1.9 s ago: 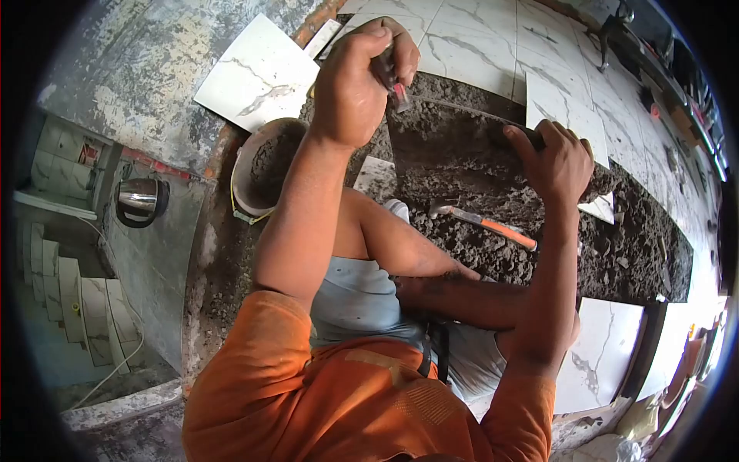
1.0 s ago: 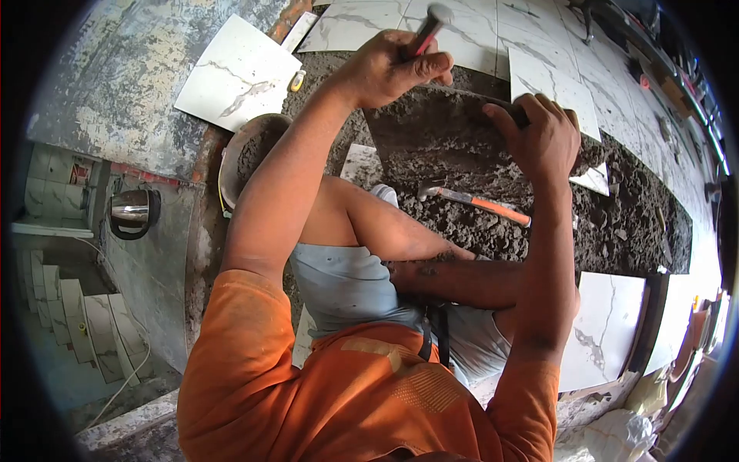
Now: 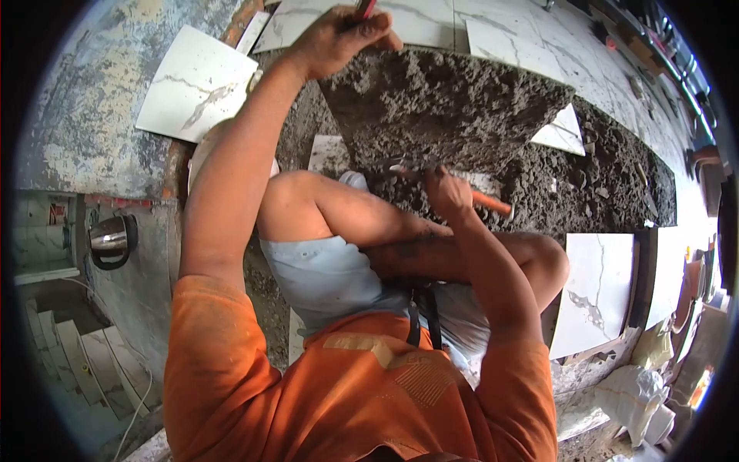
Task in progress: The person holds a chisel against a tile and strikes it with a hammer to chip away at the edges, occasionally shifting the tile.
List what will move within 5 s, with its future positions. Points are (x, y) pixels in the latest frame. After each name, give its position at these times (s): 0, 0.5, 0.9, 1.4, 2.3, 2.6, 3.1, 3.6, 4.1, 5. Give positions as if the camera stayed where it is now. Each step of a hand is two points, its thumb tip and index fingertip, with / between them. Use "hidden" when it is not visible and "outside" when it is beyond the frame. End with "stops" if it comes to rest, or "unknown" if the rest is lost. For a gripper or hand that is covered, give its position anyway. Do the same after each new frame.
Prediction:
claw hammer with orange handle: (453, 185) (598, 85) (542, 65) (589, 130) (534, 217) (547, 229) (522, 218) (501, 206) (465, 225) (477, 218)
red steel chisel: (363, 14) (359, 20) (360, 25) (350, 35) (391, 125) (408, 132) (423, 130) (421, 125) (407, 131) (392, 116)
large mortar-backed tile: (439, 106) (428, 103) (421, 108) (429, 108) (382, 128) (372, 143) (373, 144) (390, 133) (418, 139) (420, 123)
left hand: (392, 30)/(397, 44) (393, 29)/(392, 49) (397, 41)/(392, 48) (379, 44)/(376, 51) (410, 147)/(377, 122) (398, 117)/(387, 117) (402, 126)/(394, 128) (395, 115)/(389, 118) (404, 132)/(385, 120) (389, 117)/(376, 106)
right hand: (427, 184)/(432, 177) (575, 55)/(573, 51) (522, 56)/(533, 28) (552, 67)/(554, 67) (526, 219)/(538, 198) (565, 213)/(570, 194) (527, 199)/(538, 179) (504, 212)/(517, 192) (453, 235)/(465, 219) (453, 221)/(479, 204)

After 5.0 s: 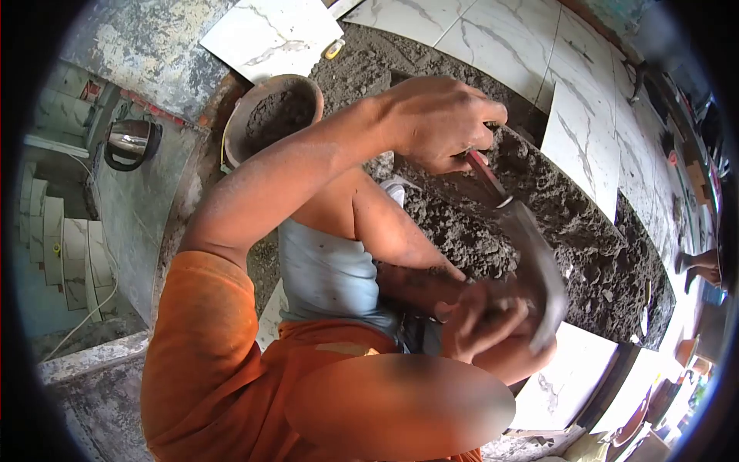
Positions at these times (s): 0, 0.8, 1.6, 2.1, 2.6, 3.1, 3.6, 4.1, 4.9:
claw hammer with orange handle: (506, 291) (491, 272) (512, 295) (514, 298) (518, 285) (521, 278) (486, 269) (485, 263) (547, 246)
red steel chisel: (473, 159) (464, 134) (489, 135) (489, 139) (478, 153) (488, 143) (476, 150) (466, 144) (448, 128)
large mortar-backed tile: (497, 179) (503, 172) (470, 158) (454, 152) (458, 161) (464, 149) (463, 161) (472, 157) (451, 150)
left hand: (469, 158)/(462, 141) (471, 134)/(457, 119) (478, 136)/(473, 127) (475, 153)/(452, 130) (460, 174)/(450, 148) (478, 148)/(467, 131) (459, 150)/(455, 137) (451, 148)/(457, 137) (485, 145)/(482, 142)
right hand: (483, 284)/(513, 278) (473, 265)/(495, 259) (504, 279)/(530, 270) (522, 295)/(551, 286) (515, 277)/(542, 258) (523, 269)/(545, 257) (472, 271)/(492, 265) (474, 277)/(495, 267) (554, 219)/(586, 213)

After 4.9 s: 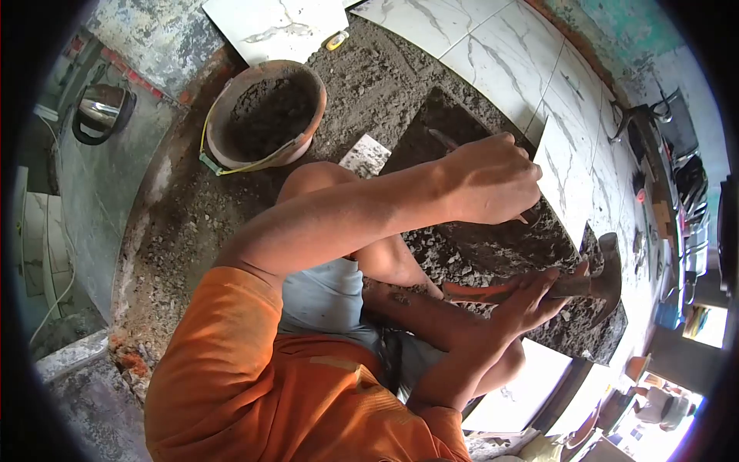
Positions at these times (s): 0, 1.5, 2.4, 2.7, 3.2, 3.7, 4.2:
claw hammer with orange handle: (543, 289) (556, 277) (558, 280) (560, 276) (565, 277) (669, 247) (660, 78)
red steel chisel: (479, 171) (409, 64) (430, 51) (435, 37) (442, 47) (444, 64) (431, 72)
left hand: (512, 197)/(508, 192) outside/(396, 42) outside/(423, 29) (479, 28)/(444, 57) (484, 70)/(472, 98) (485, 82)/(460, 105) (474, 85)/(450, 108)
right hand: (555, 269)/(577, 264) (548, 253)/(574, 248) (545, 257)/(571, 253) (546, 258)/(575, 251) (552, 262)/(575, 252) (663, 236)/(676, 204) (593, 44)/outside

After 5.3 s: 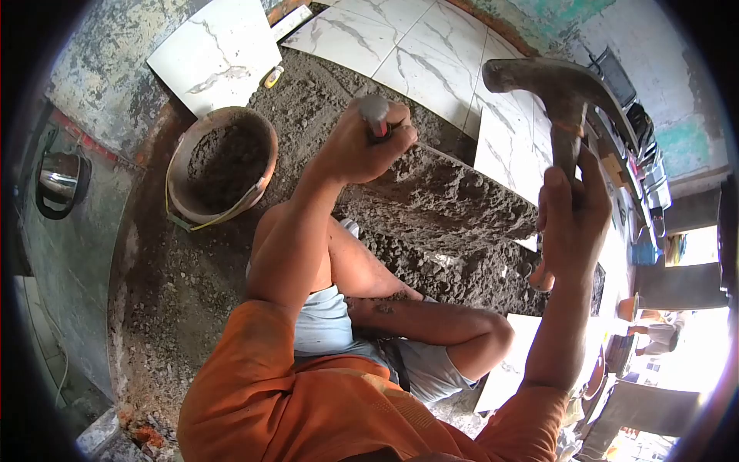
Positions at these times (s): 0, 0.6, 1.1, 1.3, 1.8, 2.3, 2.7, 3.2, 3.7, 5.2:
claw hammer with orange handle: (563, 167) (639, 241) (628, 230) (589, 209) (595, 209) (619, 188) (521, 193) (544, 184) (528, 186) (525, 189)
red steel chisel: (378, 127) (405, 148) (411, 149) (410, 145) (405, 135) (402, 135) (403, 135) (377, 111) (364, 115) (370, 126)
large mortar-backed tile: (430, 202) (401, 211) (403, 215) (406, 215) (416, 213) (425, 208) (430, 205) (445, 207) (432, 201) (421, 205)
left hand: (412, 131)/(398, 139) (409, 162)/(388, 156) (412, 162)/(400, 157) (412, 158)/(402, 154) (417, 143)/(401, 148) (424, 140)/(402, 146) (429, 142)/(412, 143) (409, 113)/(421, 129) (382, 94)/(380, 127) (405, 141)/(385, 136)
right hand: (551, 167)/(561, 140) (573, 251)/(575, 228) (578, 223)/(604, 164) (559, 222)/(583, 173) (563, 219)/(594, 170) (578, 183)/(594, 145) (517, 197)/(524, 149) (530, 182)/(544, 166) (521, 175)/(528, 163) (517, 184)/(528, 167)

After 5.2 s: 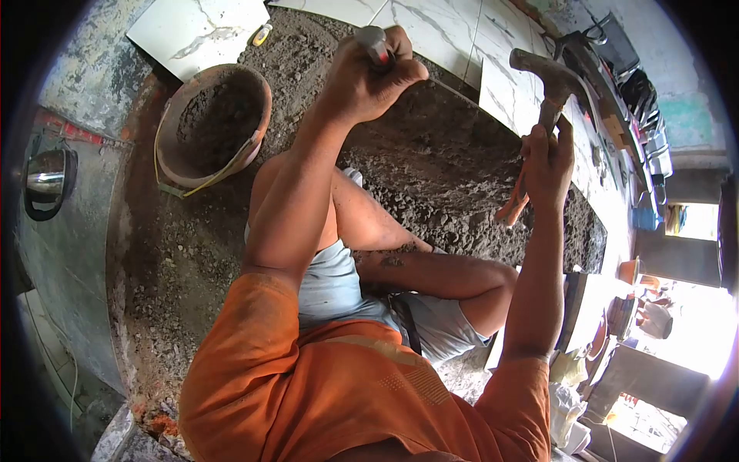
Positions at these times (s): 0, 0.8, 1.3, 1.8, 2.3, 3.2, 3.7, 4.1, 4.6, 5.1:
claw hammer with orange handle: (543, 133) (680, 71) (557, 97) (593, 119) (527, 148) (545, 153) (621, 183) (652, 193) (598, 187) (508, 211)
red steel chisel: (380, 58) (408, 63) (404, 78) (392, 71) (400, 53) (438, 83) (443, 89) (445, 95) (438, 97) (445, 88)
large mortar-backed tile: (436, 144) (421, 150) (432, 155) (443, 148) (454, 143) (467, 156) (461, 158) (464, 161) (473, 168) (483, 162)
left hand: (421, 71)/(397, 70) (450, 81)/(423, 70) (447, 81)/(423, 77) (438, 76)/(415, 81) (429, 40)/(418, 59) (484, 108)/(441, 83) (486, 111)/(449, 83) (484, 114)/(451, 88) (473, 106)/(443, 98) (487, 98)/(448, 96)

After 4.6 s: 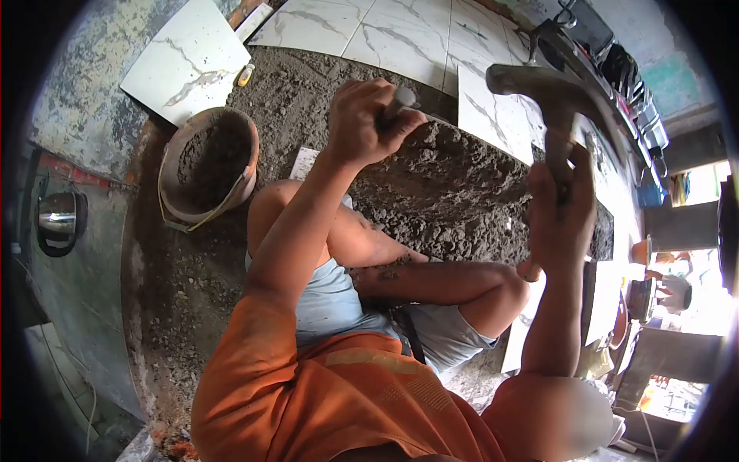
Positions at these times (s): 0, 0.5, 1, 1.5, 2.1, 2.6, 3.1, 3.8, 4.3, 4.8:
claw hammer with orange handle: (558, 162) (482, 207) (509, 167) (518, 170) (602, 253) (557, 232) (576, 223) (604, 289) (547, 265) (549, 257)
red steel chisel: (389, 112) (391, 103) (396, 90) (472, 120) (491, 140) (479, 146) (465, 107) (456, 151) (449, 169) (453, 171)
large mortar-backed tile: (433, 171) (441, 163) (461, 169) (476, 176) (477, 177) (472, 176) (475, 181) (437, 175) (426, 172) (424, 184)
left hand: (421, 113)/(395, 112) (430, 103)/(397, 109) (429, 84)/(411, 93) (511, 150)/(473, 120) (512, 162)/(483, 137) (504, 169)/(475, 144) (492, 137)/(465, 128) (477, 173)/(458, 144) (464, 172)/(449, 157) (458, 175)/(451, 160)
right hand: (535, 162)/(545, 144) (470, 209)/(480, 186) (506, 163)/(517, 150) (518, 162)/(525, 152) (613, 245)/(614, 225) (565, 235)/(574, 216) (575, 215)/(581, 197) (588, 280)/(591, 269) (541, 260)/(553, 250) (559, 263)/(551, 263)

